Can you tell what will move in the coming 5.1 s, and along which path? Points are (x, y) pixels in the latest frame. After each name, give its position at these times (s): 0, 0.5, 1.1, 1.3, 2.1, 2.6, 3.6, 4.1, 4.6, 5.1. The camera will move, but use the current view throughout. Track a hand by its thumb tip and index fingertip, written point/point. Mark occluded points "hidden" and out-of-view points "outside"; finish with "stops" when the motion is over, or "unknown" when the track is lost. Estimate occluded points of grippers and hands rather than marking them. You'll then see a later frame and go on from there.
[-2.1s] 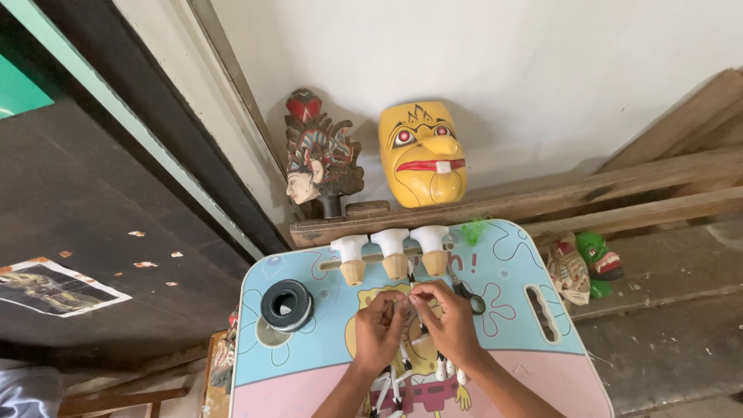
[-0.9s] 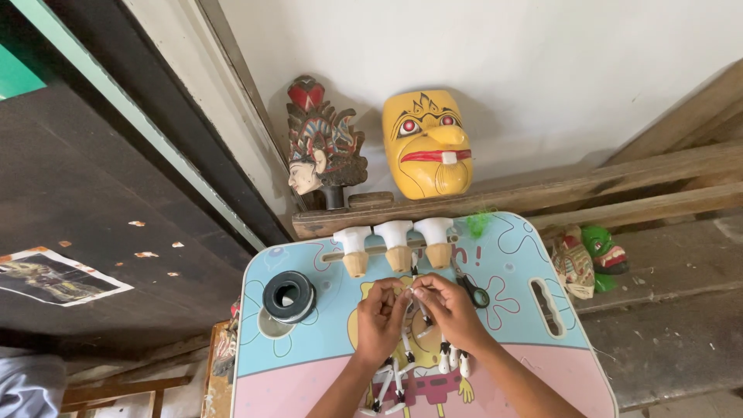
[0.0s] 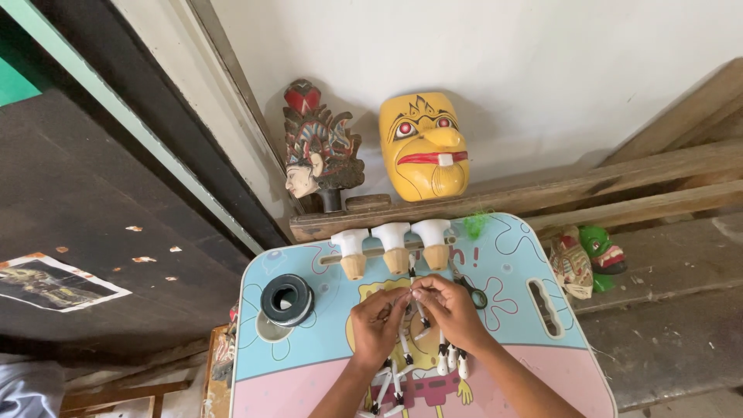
white puppet arm with black bands: (404, 325) (403, 324) (402, 326) (404, 328) (423, 327) (426, 322) (425, 323) (407, 324) (406, 323) (395, 320)
left hand: (409, 297)/(411, 291) (398, 292)/(402, 291) (391, 289)/(397, 283) (389, 288)/(388, 278) (396, 299)/(398, 289) (405, 299)/(409, 288) (398, 293)/(403, 289) (386, 289)/(391, 284) (370, 283)/(378, 287) (381, 288)/(387, 287)
right hand: (416, 293)/(409, 293) (412, 299)/(403, 291) (412, 300)/(399, 285) (415, 295)/(403, 293) (406, 301)/(416, 266) (431, 282)/(437, 259) (422, 288)/(417, 272) (420, 287)/(417, 274) (407, 303)/(403, 290) (430, 281)/(426, 274)

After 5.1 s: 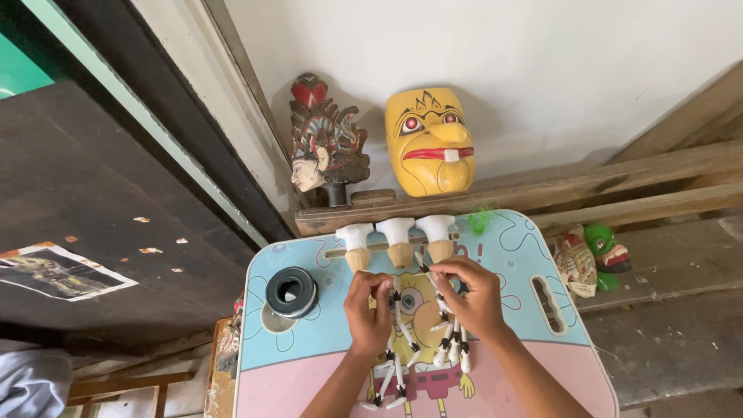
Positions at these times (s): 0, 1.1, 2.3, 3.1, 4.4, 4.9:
white puppet arm with black bands: (399, 313) (443, 305) stops
white puppet arm with black bands: hidden hidden hidden (432, 341) (413, 293) (398, 294)
left hand: (386, 282)/(392, 281) (401, 284)/(405, 285) (416, 290)/(416, 292) (432, 352)/(415, 344) (411, 299)/(420, 280) (409, 295)/(407, 287)
right hand: (434, 275)/(431, 269) (436, 297)/(422, 283) (423, 290)/(416, 287) (432, 279)/(430, 279) (438, 277)/(431, 273) (431, 286)/(427, 282)

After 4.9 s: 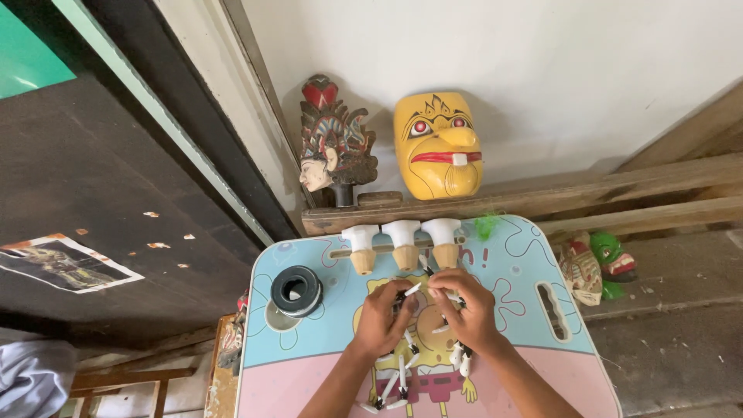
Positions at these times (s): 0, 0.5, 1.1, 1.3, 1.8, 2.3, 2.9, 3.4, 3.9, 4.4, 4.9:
white puppet arm with black bands: (402, 296) (397, 294) (385, 300) (384, 300) (386, 298) (387, 300) (393, 297) (395, 297) (401, 290) stops
right hand: (435, 289)/(431, 286) (431, 290)/(430, 287) (421, 295)/(418, 293) (418, 297)/(418, 295) (418, 295)/(416, 289) (420, 293)/(417, 290) (421, 293)/(419, 292) (420, 294)/(419, 294) (425, 290)/(424, 289) stops

